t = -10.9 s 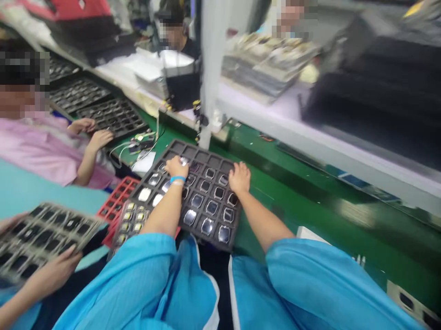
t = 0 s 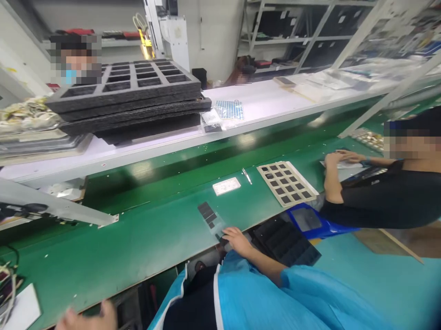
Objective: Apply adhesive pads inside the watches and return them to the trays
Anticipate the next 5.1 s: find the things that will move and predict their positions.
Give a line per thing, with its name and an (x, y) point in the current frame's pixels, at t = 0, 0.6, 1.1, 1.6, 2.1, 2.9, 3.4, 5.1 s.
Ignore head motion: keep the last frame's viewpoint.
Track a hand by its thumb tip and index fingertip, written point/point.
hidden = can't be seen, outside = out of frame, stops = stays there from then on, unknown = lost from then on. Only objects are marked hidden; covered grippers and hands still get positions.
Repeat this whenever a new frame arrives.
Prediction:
clear strip of black adhesive pads: (214, 225) (237, 217) (257, 209) (249, 161) (250, 141) (245, 142) (236, 132) hidden
clear plastic bag of adhesive strips: (212, 119) (212, 119) (213, 108) (217, 112) (215, 111) (218, 116) (221, 115) hidden

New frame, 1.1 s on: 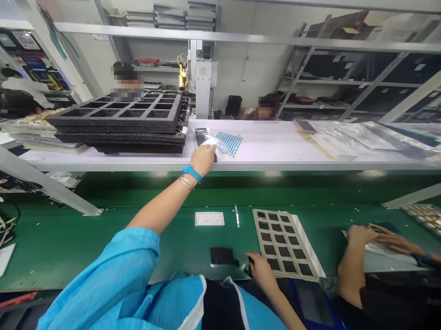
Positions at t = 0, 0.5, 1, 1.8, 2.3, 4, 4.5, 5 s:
clear strip of black adhesive pads: (229, 260) (225, 203) (229, 183) (225, 182) (219, 169) hidden hidden hidden
clear plastic bag of adhesive strips: (205, 140) (205, 146) (203, 144) (205, 149) (206, 150) hidden (189, 159) (203, 161)
left hand: (211, 151)/(214, 149) (208, 155)/(209, 151) (198, 158)/(207, 151) (204, 163)/(208, 161) (207, 164)/(212, 161) (171, 199)/(176, 191) (193, 175)/(193, 160) (197, 173)/(200, 159)
right hand: (250, 263)/(242, 255) (253, 229)/(250, 218) (249, 212)/(250, 199) (238, 189)/(239, 177) (217, 174)/(223, 164) unknown

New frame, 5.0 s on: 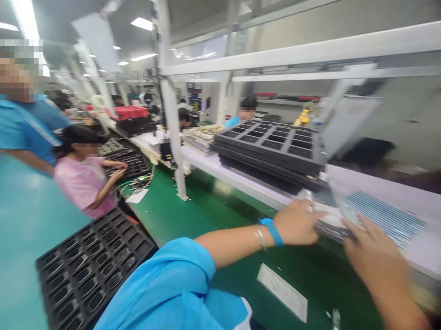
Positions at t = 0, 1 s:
clear plastic bag of adhesive strips: (327, 218) (336, 309)
left hand: (316, 231)/(328, 215) (289, 254)/(291, 254)
right hand: (348, 233)/(337, 219) outside

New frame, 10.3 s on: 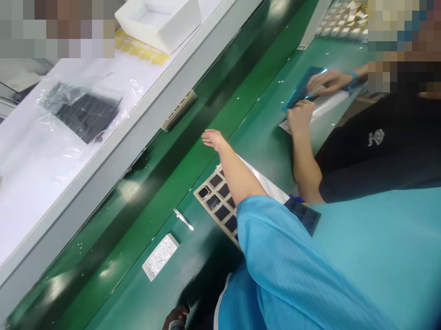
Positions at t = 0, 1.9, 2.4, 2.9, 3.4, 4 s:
clear tray of round watches: hidden hidden (147, 259) (143, 320) (142, 312) (134, 326)
small white paper slip: hidden hidden (133, 317) outside outside (130, 324)

